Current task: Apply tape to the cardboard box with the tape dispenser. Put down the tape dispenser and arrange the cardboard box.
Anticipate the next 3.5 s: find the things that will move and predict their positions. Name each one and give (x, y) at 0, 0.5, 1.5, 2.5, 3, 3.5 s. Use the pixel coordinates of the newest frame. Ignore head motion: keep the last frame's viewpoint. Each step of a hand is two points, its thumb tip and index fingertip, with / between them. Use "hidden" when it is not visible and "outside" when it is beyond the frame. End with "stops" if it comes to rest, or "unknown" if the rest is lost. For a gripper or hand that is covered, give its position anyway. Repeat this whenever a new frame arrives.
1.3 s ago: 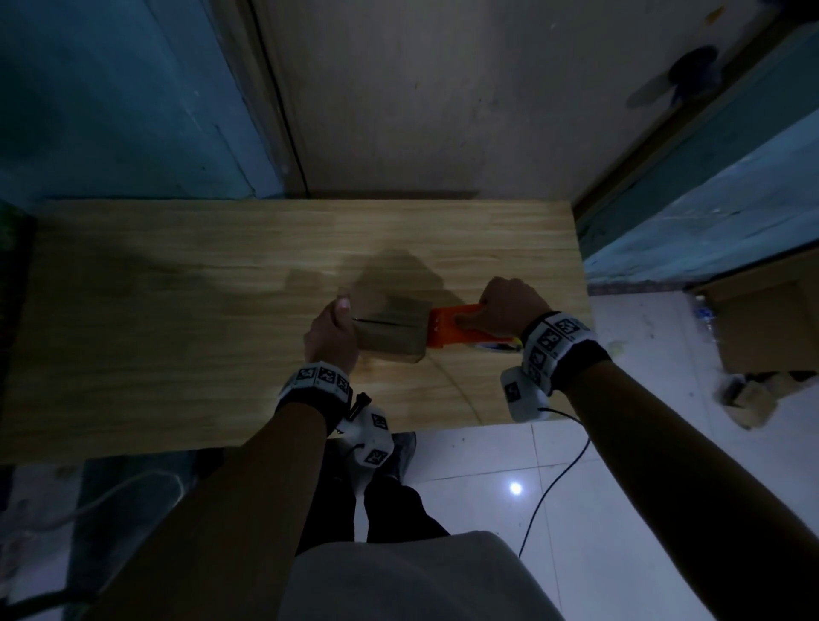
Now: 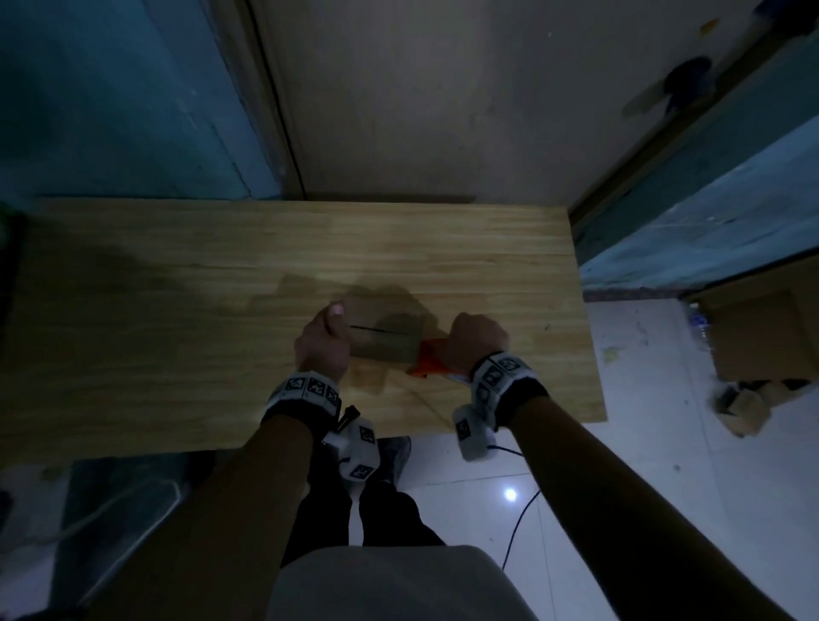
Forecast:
small brown cardboard box: (383, 329) (381, 332) (372, 327) (376, 334) (374, 335) (338, 325)
orange tape dispenser: (438, 359) (457, 285) (468, 316) stops
left hand: (334, 303)/(340, 309) (333, 303)/(338, 308) (333, 312)/(336, 321) (346, 313)/(334, 308) (345, 312)/(336, 313) (302, 307)/(301, 305)
right hand: (432, 340)/(462, 350) (457, 301)/(470, 287) (356, 329)/(414, 286) (404, 319)/(426, 299) (394, 313)/(416, 299) (369, 312)/(393, 293)

